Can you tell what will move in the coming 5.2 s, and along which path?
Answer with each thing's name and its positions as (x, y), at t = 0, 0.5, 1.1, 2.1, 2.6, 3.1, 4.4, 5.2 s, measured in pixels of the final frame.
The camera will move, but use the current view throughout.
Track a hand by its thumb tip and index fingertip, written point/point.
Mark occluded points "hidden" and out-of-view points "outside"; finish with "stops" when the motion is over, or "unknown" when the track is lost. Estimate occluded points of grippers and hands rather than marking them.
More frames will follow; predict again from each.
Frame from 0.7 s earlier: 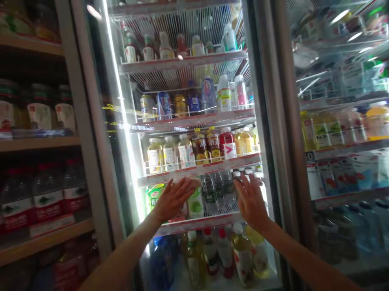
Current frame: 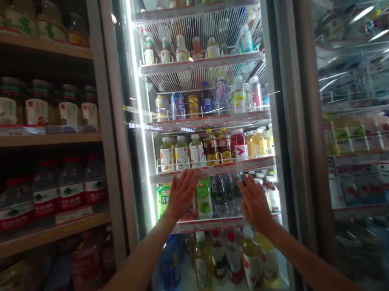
small white wiping tissue: (196, 174) (204, 155) (262, 141) (272, 119) (232, 137) (197, 172) (272, 189) (189, 188)
left hand: (183, 185)/(189, 173) (207, 171)/(199, 155) (183, 183)/(172, 167) (184, 183)/(171, 166) (182, 183)/(174, 168) (182, 185)/(175, 170) (187, 202)/(179, 185) (169, 204)/(165, 190)
right hand: (247, 197)/(239, 179) (213, 180)/(208, 161) (258, 154)/(256, 143) (260, 140)/(266, 121) (240, 158)/(237, 142) (223, 172)/(211, 161) (275, 201)/(274, 187) (206, 191)/(190, 184)

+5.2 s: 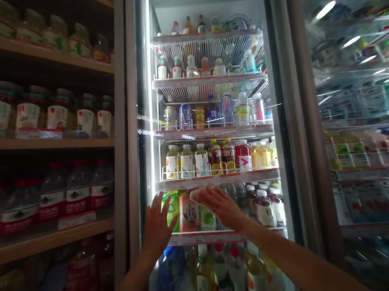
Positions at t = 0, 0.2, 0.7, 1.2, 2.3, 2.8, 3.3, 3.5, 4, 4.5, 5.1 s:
small white wiping tissue: (196, 195) (188, 172) (150, 226) (142, 184) (209, 143) (270, 119) (281, 162) (262, 189) (250, 177) (284, 222) (236, 204)
left hand: (175, 211)/(171, 196) (168, 216)/(163, 201) (142, 230)/(137, 213) (132, 208)/(127, 192) (182, 160)/(174, 147) (205, 163)/(197, 148) (219, 187)/(217, 170) (222, 204)/(226, 189) (224, 228)/(223, 210) (223, 248)/(221, 227) (202, 251)/(205, 232)
right hand: (212, 198)/(197, 190) (200, 194)/(188, 183) (165, 220)/(149, 215) (164, 192)/(144, 189) (225, 154)/(212, 145) (270, 146)/(265, 128) (286, 183)/(280, 167) (279, 203)/(266, 190) (262, 211)/(249, 200) (293, 237)/(282, 221) (249, 239)/(236, 225)

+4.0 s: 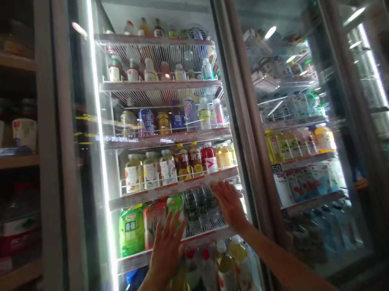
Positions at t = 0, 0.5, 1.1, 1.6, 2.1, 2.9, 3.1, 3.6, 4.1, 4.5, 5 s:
small white wiping tissue: (212, 184) (243, 221) (202, 213) (165, 281) (140, 257) outside (98, 276) (144, 264) (178, 191) (194, 182) (224, 171)
left hand: (189, 242)/(187, 223) (189, 264)/(186, 241) (167, 275)/(168, 252) (141, 287)/(143, 263) outside/(115, 268) outside/(86, 284) outside/(78, 287) (117, 266)/(98, 242) (151, 229)/(134, 209) (155, 218)/(139, 200) (163, 209)/(151, 192)
right hand: (224, 215)/(212, 207) (251, 234)/(240, 221) (214, 247)/(201, 235) (183, 275)/(167, 269) (158, 276)/(141, 272) outside outside (163, 251)/(144, 250) (192, 216)/(177, 208) (206, 200)/(192, 191) (229, 187)/(224, 173)

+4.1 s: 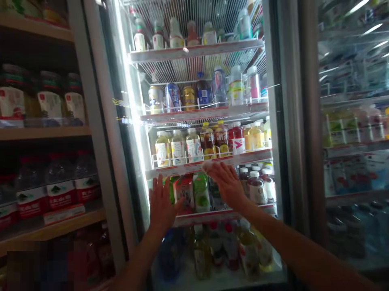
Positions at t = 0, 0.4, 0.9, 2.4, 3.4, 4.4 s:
small white wiping tissue: (208, 167) (224, 159) (260, 150) (209, 109) (206, 128) (207, 150)
left hand: (183, 196)/(168, 177) (186, 187)/(172, 170) (194, 181)/(183, 164) (156, 157)/(141, 143) (216, 141)/(210, 127) (202, 165)/(201, 150)
right hand: (221, 191)/(208, 182) (236, 178)/(224, 167) (263, 167)/(261, 152) (214, 132)/(204, 113) (243, 145)/(248, 128) (251, 147)/(258, 132)

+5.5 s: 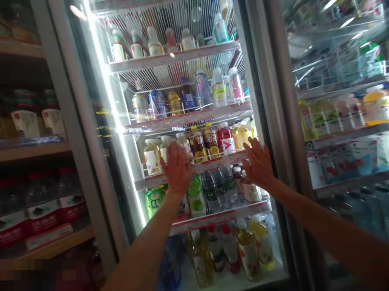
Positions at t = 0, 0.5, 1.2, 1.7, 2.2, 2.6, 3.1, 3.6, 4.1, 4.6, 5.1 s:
small white wiping tissue: (181, 149) (237, 145) (272, 196) (233, 165) (229, 213) (207, 194) (173, 181) (181, 193) (145, 197) (146, 191) (178, 165)
left hand: (186, 164)/(182, 149) (234, 157)/(243, 145) (264, 199)/(274, 192) (236, 197)/(243, 187) (219, 217)/(229, 209) (203, 206)/(209, 197) (183, 198)/(186, 186) (174, 208)/(176, 195) (164, 209)/(159, 196) (159, 201)/(151, 188) (177, 178)/(176, 166)
right hand: (243, 161)/(243, 143) (267, 167)/(267, 149) (294, 185)/(290, 165) (270, 196)/(265, 177) (250, 194)/(243, 177) (235, 200)/(226, 185) (219, 198)/(210, 183) (212, 196)/(202, 182) (220, 191)/(211, 177) (223, 191)/(215, 177) (235, 179)/(231, 163)

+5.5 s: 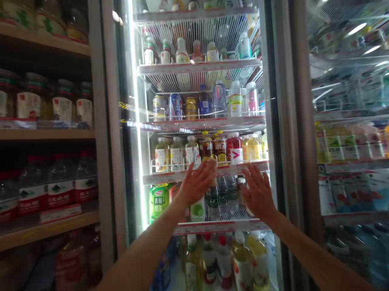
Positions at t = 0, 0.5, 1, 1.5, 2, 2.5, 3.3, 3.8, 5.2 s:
small white wiping tissue: (211, 163) (154, 144) (184, 149) (205, 150) (233, 136) (271, 203) (248, 235) (211, 183) (141, 184)
left hand: (203, 177)/(209, 165) (173, 159)/(168, 145) (183, 163)/(185, 149) (206, 164)/(209, 151) (238, 162)/(242, 149) (263, 211)/(273, 206) (238, 240)/(249, 237) (208, 213)/(217, 205) (160, 199)/(154, 186)
right hand: (245, 184)/(245, 167) (246, 178)/(245, 161) (242, 178)/(239, 162) (247, 175)/(246, 159) (272, 179)/(275, 161) (287, 191)/(287, 172) (269, 201)/(263, 183) (243, 207)/(235, 191) (201, 209)/(191, 195)

